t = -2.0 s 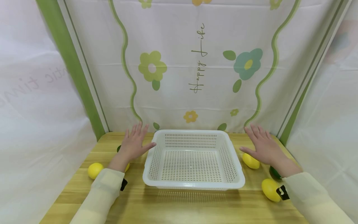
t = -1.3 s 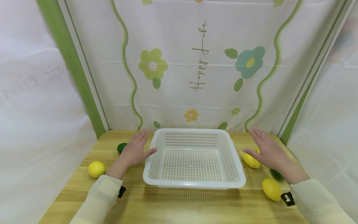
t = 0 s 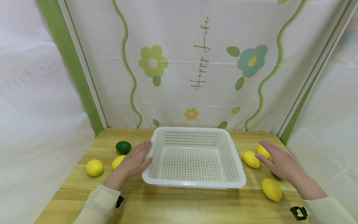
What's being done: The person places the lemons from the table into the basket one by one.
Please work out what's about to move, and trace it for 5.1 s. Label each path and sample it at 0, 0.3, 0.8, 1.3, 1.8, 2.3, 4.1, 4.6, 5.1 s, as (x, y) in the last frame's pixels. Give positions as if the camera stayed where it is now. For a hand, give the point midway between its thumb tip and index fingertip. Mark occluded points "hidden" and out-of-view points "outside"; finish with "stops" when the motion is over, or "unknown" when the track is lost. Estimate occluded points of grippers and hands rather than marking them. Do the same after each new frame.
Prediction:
yellow lemon: (272, 189) (272, 189) (272, 189) (272, 189) (272, 189) (272, 189) (271, 186) (269, 185) (267, 179)
right hand: (260, 150) (263, 153) (266, 158) (267, 169) (268, 178) (268, 182) (268, 186) (268, 185) (265, 179)

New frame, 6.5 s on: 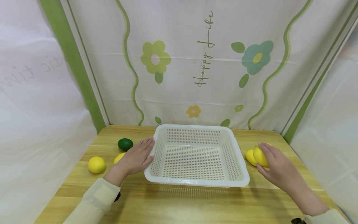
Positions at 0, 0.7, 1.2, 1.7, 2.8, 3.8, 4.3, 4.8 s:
yellow lemon: (262, 156) (253, 150) (242, 146) (232, 144) (210, 150) (204, 158) (204, 162) (204, 163)
right hand: (261, 155) (250, 148) (240, 145) (229, 143) (207, 151) (201, 161) (201, 164) (201, 165)

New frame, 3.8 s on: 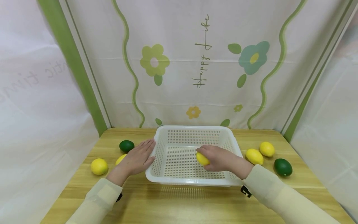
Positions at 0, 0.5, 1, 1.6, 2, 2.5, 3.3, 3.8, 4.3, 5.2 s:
yellow lemon: (204, 158) (204, 161) (204, 163) (203, 167) stops
right hand: (201, 160) (201, 164) (201, 165) (201, 164) (203, 163) (208, 159) (227, 151) (240, 151) (260, 153) (279, 153)

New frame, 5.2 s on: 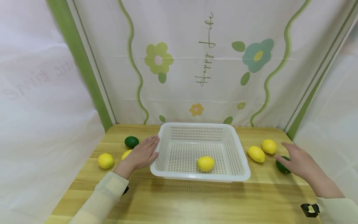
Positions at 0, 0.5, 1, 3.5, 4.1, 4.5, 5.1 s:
dark green lemon: (285, 164) (285, 164) (285, 164) (284, 161) (284, 156) (277, 150) (263, 146)
right hand: (280, 151) (288, 154) (285, 157) (286, 163) (286, 158) (278, 153) (265, 148)

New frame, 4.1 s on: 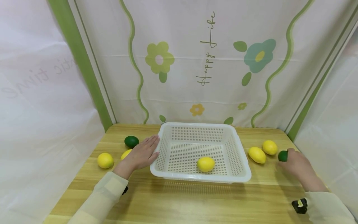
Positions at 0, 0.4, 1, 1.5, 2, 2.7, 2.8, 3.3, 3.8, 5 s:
dark green lemon: (285, 157) (278, 151) (265, 147) (257, 143) (251, 141) (242, 140) (241, 139) (233, 138) (227, 138) (215, 145)
right hand: (287, 159) (279, 154) (266, 149) (258, 144) (252, 142) (243, 140) (242, 139) (235, 138) (227, 138) (214, 145)

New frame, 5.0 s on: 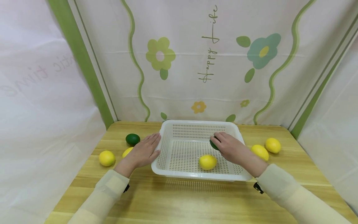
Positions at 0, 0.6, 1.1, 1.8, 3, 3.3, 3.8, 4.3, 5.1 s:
right hand: (216, 143) (213, 145) (214, 147) (216, 146) (225, 141) (233, 138) (247, 133) (258, 135) (257, 144)

